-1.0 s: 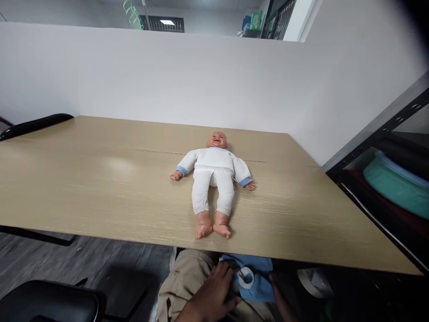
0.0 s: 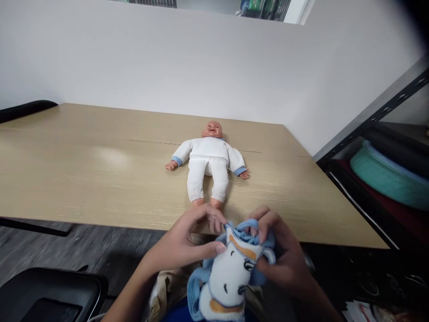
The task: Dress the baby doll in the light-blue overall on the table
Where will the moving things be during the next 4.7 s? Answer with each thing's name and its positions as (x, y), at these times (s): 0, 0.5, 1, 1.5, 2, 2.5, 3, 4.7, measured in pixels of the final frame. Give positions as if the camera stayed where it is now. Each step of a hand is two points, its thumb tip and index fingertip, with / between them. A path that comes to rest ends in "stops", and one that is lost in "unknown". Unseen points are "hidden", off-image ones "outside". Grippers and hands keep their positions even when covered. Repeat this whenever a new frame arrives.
light-blue overall with elephant bib: (229, 276) (229, 200) (222, 159) (207, 132) (214, 146) (219, 139) (221, 139) (216, 138)
left hand: (224, 251)/(224, 225) (222, 169)/(218, 173) (235, 129)/(229, 134) (240, 93)/(235, 92) (232, 114)/(230, 111) (213, 130)/(214, 126) (222, 121)/(225, 115) (200, 133)/(193, 140)
right hand: (251, 253)/(261, 241) (247, 184)/(253, 169) (237, 156)/(249, 148) (223, 138)/(236, 84) (225, 139)/(230, 136) (238, 129)/(240, 121) (241, 154)/(233, 145) (229, 140)/(212, 144)

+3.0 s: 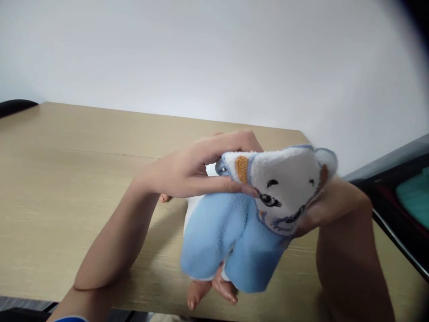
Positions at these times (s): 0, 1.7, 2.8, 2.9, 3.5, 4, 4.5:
light-blue overall with elephant bib: (248, 215) (239, 214) (225, 252) (225, 247) (223, 244) (217, 256) (215, 239)
left hand: (255, 194)/(262, 180) (212, 250)/(196, 211) (209, 243)/(208, 237) (209, 235)/(210, 229) (204, 239)/(204, 230) (199, 263)/(197, 243) (190, 242)/(191, 226)
right hand: (285, 245)/(264, 212) (265, 224)/(226, 199) (223, 242)/(219, 229) (224, 236)/(219, 219) (220, 231)/(229, 236) (216, 254)/(211, 237) (213, 250)/(205, 241)

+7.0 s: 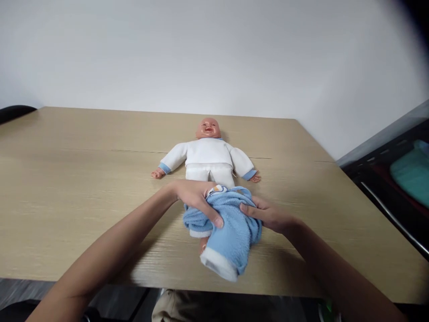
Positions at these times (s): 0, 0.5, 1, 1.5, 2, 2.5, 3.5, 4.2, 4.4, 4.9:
light-blue overall with elephant bib: (227, 224) (226, 210) (225, 210) (232, 217) (233, 238) (232, 235) (226, 229) (218, 214) (216, 215) (206, 204)
left hand: (223, 230)/(227, 224) (204, 229)/(223, 219) (215, 223)/(220, 220) (231, 219)/(236, 215) (224, 229)/(227, 216) (220, 234)/(228, 215) (218, 235)/(223, 204) (216, 230)/(219, 212) (209, 228)/(214, 205) (188, 189)/(189, 189)
right hand: (240, 210)/(228, 207) (248, 204)/(232, 202) unknown

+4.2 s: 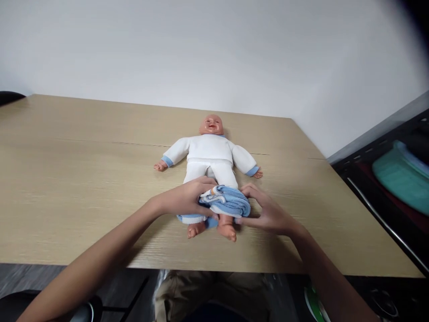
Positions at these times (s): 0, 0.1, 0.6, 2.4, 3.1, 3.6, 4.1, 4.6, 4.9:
baby doll in white outfit: (210, 159) (210, 159) (210, 159) (214, 170) (214, 171) (213, 168) (213, 169) (211, 173) (213, 167)
light-blue overall with elephant bib: (221, 203) (220, 203) (210, 194) (214, 182) (214, 184) (213, 181) (213, 182) (210, 187) (213, 181)
left hand: (220, 216)/(222, 201) (214, 214)/(218, 194) (194, 179)/(193, 180) (189, 155)/(191, 160) (190, 168)/(193, 164) (187, 158)/(190, 159) (190, 157)/(191, 159) (189, 166)/(190, 164) (190, 154)/(190, 153)
right hand: (236, 219)/(237, 203) (238, 214)/(237, 203) (231, 180)/(230, 179) (235, 158)/(228, 159) (233, 178)/(230, 169) (238, 164)/(229, 165) (239, 167)/(234, 167) (234, 175)/(230, 168) (239, 162)/(233, 161)

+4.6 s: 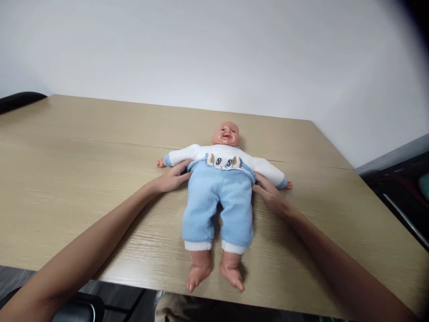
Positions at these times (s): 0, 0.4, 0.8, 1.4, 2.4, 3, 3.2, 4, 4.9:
left hand: (198, 173)/(199, 170) (200, 160)/(199, 158) (198, 165)/(196, 164) (197, 165)/(196, 166) (191, 157)/(190, 157) (190, 161)/(190, 164) (191, 165)/(191, 166) (180, 152)/(181, 159) (201, 145)/(196, 149)
right hand: (248, 185)/(243, 177) (254, 171)/(246, 169) (254, 174)/(250, 173) (255, 178)/(255, 177) (226, 141)/(224, 137) (184, 159)/(180, 160) (190, 147)/(182, 145) (194, 155)/(201, 159) (201, 151)/(208, 151)

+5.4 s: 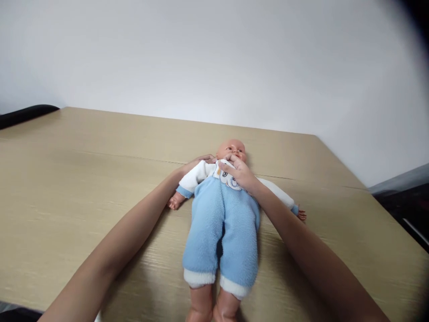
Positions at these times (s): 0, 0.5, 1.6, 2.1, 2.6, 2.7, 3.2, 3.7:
baby doll in white outfit: (225, 197) (226, 196) (226, 196) (227, 201) stops
right hand: (217, 163)/(225, 164) (232, 170)/(239, 176) (234, 174)/(236, 174) (279, 212)/(279, 192) (287, 187)/(297, 172) (279, 182)/(286, 168) (263, 198)/(260, 184) (264, 195)/(261, 190)

